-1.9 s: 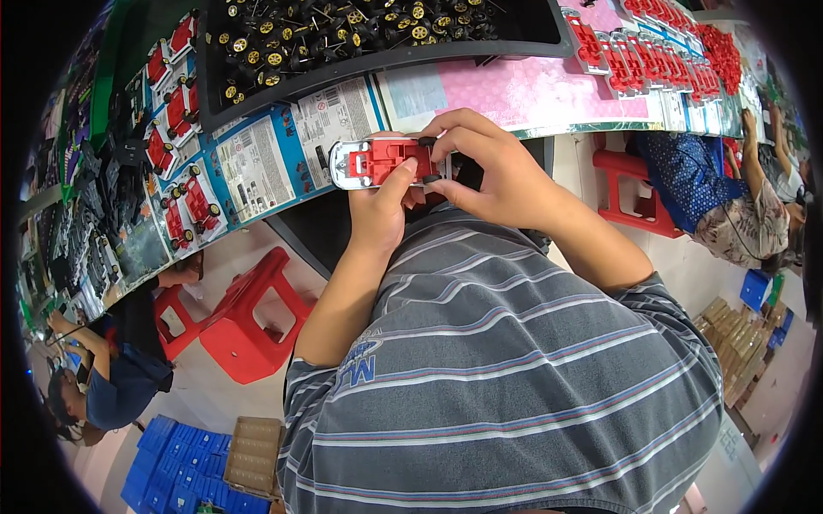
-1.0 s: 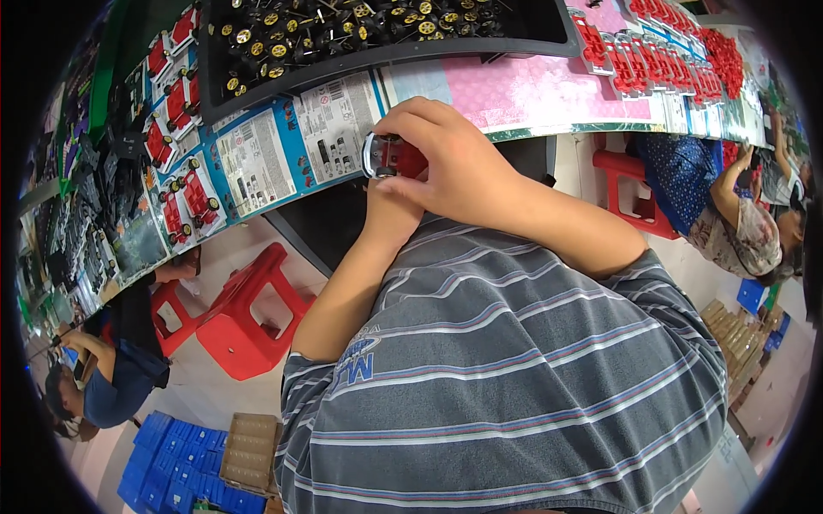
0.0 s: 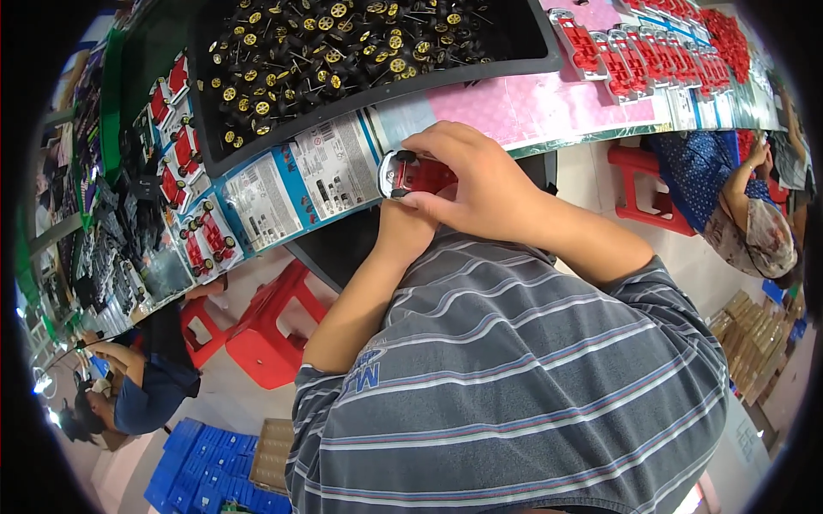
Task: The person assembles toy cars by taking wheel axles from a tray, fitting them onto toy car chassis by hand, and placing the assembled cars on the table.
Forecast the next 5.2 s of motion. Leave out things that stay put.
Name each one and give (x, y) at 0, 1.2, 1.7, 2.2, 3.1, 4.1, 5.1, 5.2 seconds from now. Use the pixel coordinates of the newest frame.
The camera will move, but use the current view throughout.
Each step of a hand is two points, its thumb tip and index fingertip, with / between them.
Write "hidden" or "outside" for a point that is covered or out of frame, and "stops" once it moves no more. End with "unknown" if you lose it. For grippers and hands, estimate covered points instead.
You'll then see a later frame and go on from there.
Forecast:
red and white toy car chassis: (419, 175) (419, 183) (414, 177) (396, 189) (357, 215) (361, 219) (205, 270) (188, 274)
black wheel axle with yellow hubs: (403, 175) (379, 179) (376, 173) (361, 182) (333, 195) (335, 206) (191, 247) (172, 256)
black wheel axle with yellow hubs: hidden hidden (499, 152) (434, 185) (394, 214) (404, 212) (236, 260) (211, 265)
left hand: (450, 191)/(440, 162) (429, 184)/(429, 167) (426, 177)/(428, 155) (410, 185)/(412, 159) (365, 206)/(368, 189) (400, 229)/(382, 197) (205, 261)/(204, 242) (184, 267)/(181, 251)
right hand: (417, 204)/(409, 150) outside (502, 185)/(513, 144) (448, 213)/(430, 166) (407, 231)/(396, 192) (417, 205)/(420, 193) (440, 141)/(438, 133) (439, 141)/(437, 133)

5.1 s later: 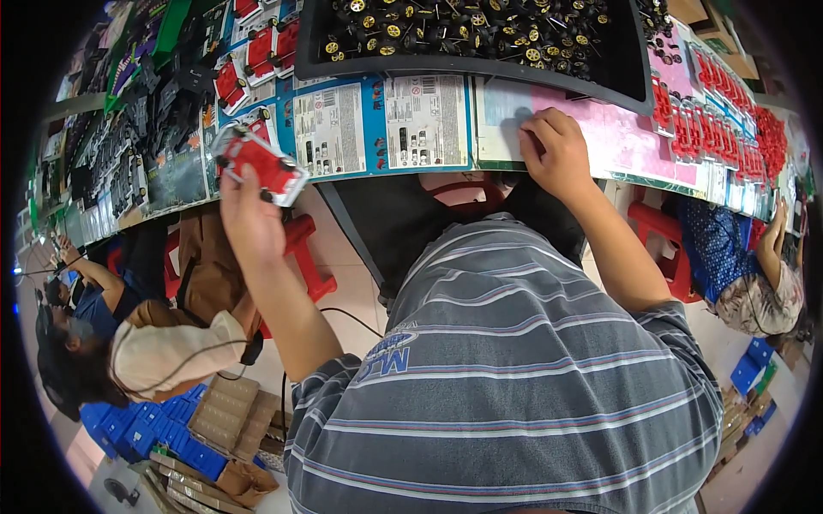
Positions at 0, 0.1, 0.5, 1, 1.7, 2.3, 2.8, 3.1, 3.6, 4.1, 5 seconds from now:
red and white toy car chassis: (260, 164) (229, 167) (219, 140) (200, 117) (208, 103) stops
red and white toy car chassis: (661, 105) (661, 105) (661, 105) (661, 105) (661, 105) (683, 154) (553, 165) (504, 163) (527, 144) (493, 156) (503, 145)
black wheel axle with yellow hubs: (233, 148) (202, 153) (204, 121) (192, 100) hidden hidden hidden hidden hidden hidden hidden
black wheel axle with yellow hubs: (276, 180) (242, 179) hidden hidden hidden hidden hidden hidden hidden hidden hidden
black wheel axle with yellow hubs: hidden hidden hidden hidden hidden hidden hidden (678, 92) (583, 173) (535, 174) (538, 164)
left hand: (244, 167)/(247, 149) (212, 169)/(214, 153) (202, 142)/(209, 132) (187, 117)/(194, 113) (211, 143)/(204, 141) (582, 174)/(581, 159) (553, 160)/(562, 146) (495, 159)/(504, 138) (526, 153)/(523, 119) (495, 164)/(497, 137) (508, 158)/(508, 138)
right hand: (526, 137)/(528, 130) (526, 137)/(528, 129) (528, 137)/(530, 130) (527, 137)/(528, 130) (643, 126)/(646, 121) (649, 183)/(666, 191) (663, 87)/(679, 86) (659, 84)/(678, 82) (548, 197)/(573, 150) (535, 197)/(556, 141) (542, 108)/(551, 112)

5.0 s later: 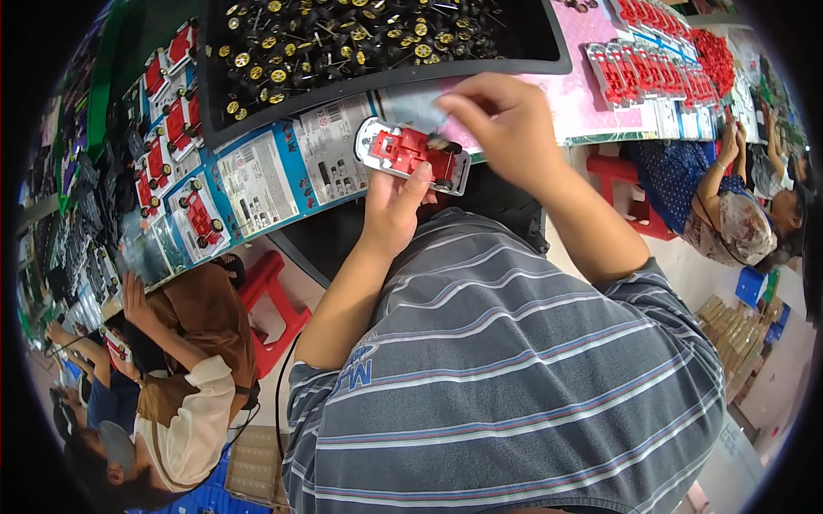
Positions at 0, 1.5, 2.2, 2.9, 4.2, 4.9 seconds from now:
red and white toy car chassis: (411, 155) (180, 246) (174, 253) stops
red and white toy car chassis: (607, 76) (610, 81) (592, 74) (398, 177) (396, 174) (396, 169)
black wheel axle with yellow hubs: (449, 166) (191, 258) (180, 271) stops
black wheel axle with yellow hubs: (441, 126) (163, 233) (169, 230) stops
black wheel axle with yellow hubs: hidden hidden hidden (586, 9) (437, 173) (437, 170)
left hand: (423, 165)/(422, 143) (163, 248)/(169, 239) (450, 201)/(421, 140) (424, 184)/(410, 152) (410, 178)/(408, 145) (414, 171)/(407, 140)
right hand: (441, 106)/(454, 105) (609, 118)/(624, 103) (583, 119)/(599, 123) (577, 12)/(595, 4) (478, 54)/(488, 28) (493, 39)/(511, 40)

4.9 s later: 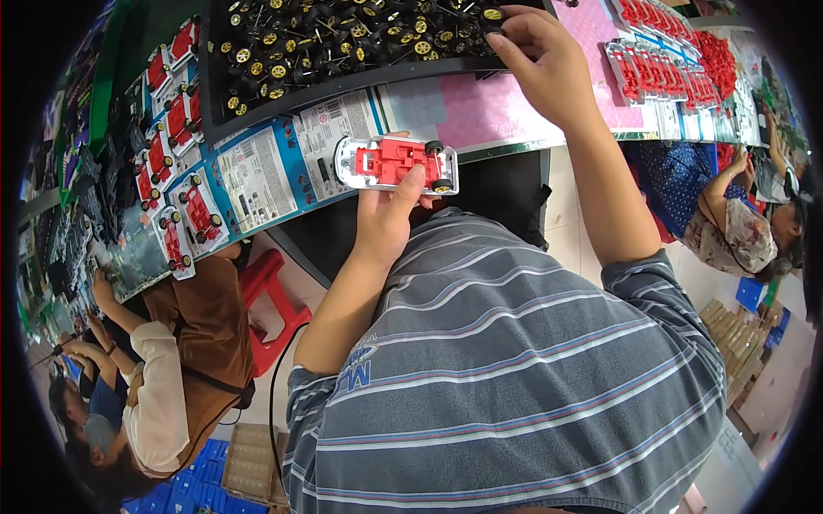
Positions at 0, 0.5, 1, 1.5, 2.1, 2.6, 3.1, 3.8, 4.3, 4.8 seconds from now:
red and white toy car chassis: (396, 164) (410, 163) (401, 187) (181, 251) (224, 195) (232, 186) (226, 194) stops
black wheel axle with yellow hubs: (437, 167) (438, 184) (438, 202) (199, 254) (242, 208) (247, 202) (241, 205) (227, 216) stops
black wheel axle with yellow hubs: (494, 22) (389, 154) (368, 166) (153, 249) (204, 175) (217, 165) (209, 175) (217, 168) stops
left hand: (414, 167)/(407, 137) (442, 182)/(437, 156) (407, 192)/(405, 158) (167, 259)/(165, 240) (219, 187)/(224, 183) (228, 178)/(224, 185) (266, 193)/(216, 198) (247, 204)/(210, 215) (244, 207)/(208, 213) (247, 208)/(208, 208)
right hand: (495, 37)/(512, 39) (402, 186)/(408, 144) (417, 148)/(424, 122) (466, 115)/(468, 107) unknown

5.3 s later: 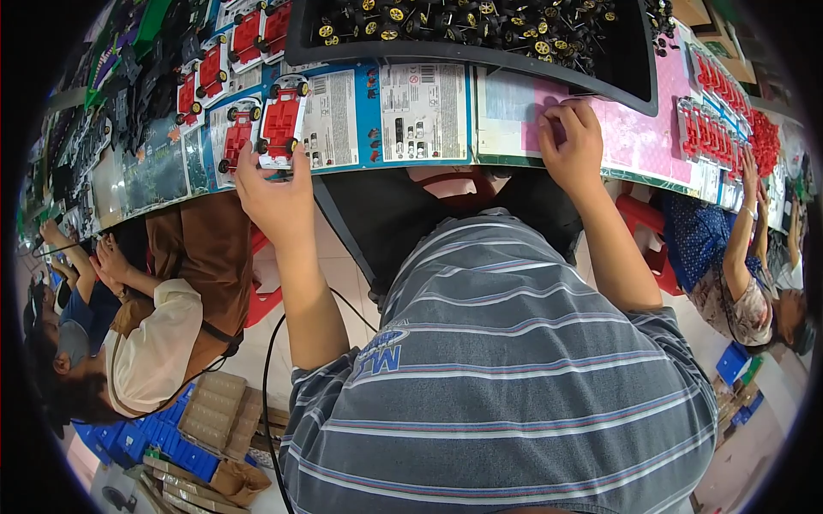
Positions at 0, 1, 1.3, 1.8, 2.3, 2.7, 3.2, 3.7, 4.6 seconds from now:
red and white toy car chassis: (282, 121) (236, 131) (230, 140) (236, 129) stops
red and white toy car chassis: (238, 137) (208, 145) (212, 145) (225, 141) (225, 141) (225, 141) (225, 141) hidden hidden
red and white toy car chassis: (687, 127) (687, 127) (687, 127) (635, 140) (579, 156) (541, 169) (548, 191) (510, 219) (487, 200)
black wheel axle with yellow hubs: (278, 146) (238, 152) stops
black wheel axle with yellow hubs: (288, 90) (236, 103) (233, 105) (239, 100) stops
black wheel axle with yellow hubs: hidden hidden hidden hidden hidden hidden (656, 53) (673, 111) (503, 188)
left hand: (300, 150)/(250, 143) (255, 147)/(214, 158) (244, 162)/(204, 173) (459, 156)/(451, 142) (543, 170)/(547, 144) (500, 177)/(499, 149) (519, 185)/(520, 160) (490, 199)/(496, 172) (480, 185)/(477, 150)
right hand: (546, 121)/(552, 117) (550, 126)/(556, 120) (590, 144)/(600, 134) (614, 167)/(626, 155) (655, 117)/(670, 108) (635, 37)/(647, 40) (654, 53)/(657, 49) (664, 121)/(663, 97) (493, 224)/(500, 164)

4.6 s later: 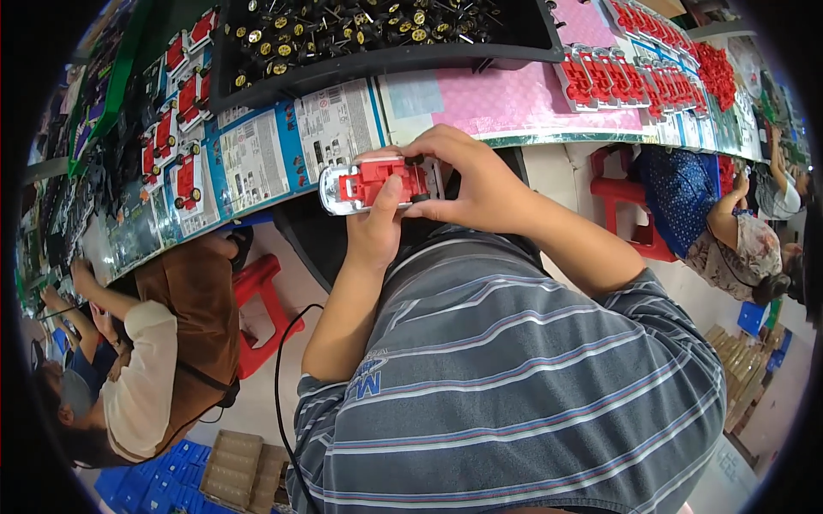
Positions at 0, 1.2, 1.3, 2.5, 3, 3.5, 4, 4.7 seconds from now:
red and white toy car chassis: (379, 185) (399, 163) (402, 164) (361, 192) (228, 174) (213, 166) (174, 212) (166, 219)
black wheel axle with yellow hubs: (417, 179) (455, 164) (454, 165) (422, 201) (264, 185) hidden hidden hidden
black wheel axle with yellow hubs: hidden (391, 134) (389, 134) (322, 179) (203, 157) (201, 152) (167, 194) (161, 197)
left hand: (392, 181)/(389, 152) (439, 194)/(433, 161) (443, 200)/(440, 171) (406, 200)/(402, 164) (231, 171)/(241, 162) (247, 156)/(207, 174) (192, 218)/(181, 227) (186, 220)/(159, 237)
right hand: (418, 218)/(406, 155) (421, 174)/(434, 150) (415, 185)/(429, 158) (415, 154)/(427, 132) (447, 109)/(456, 105) (450, 110)/(456, 104) (448, 111)/(455, 105) (488, 121)/(493, 111)

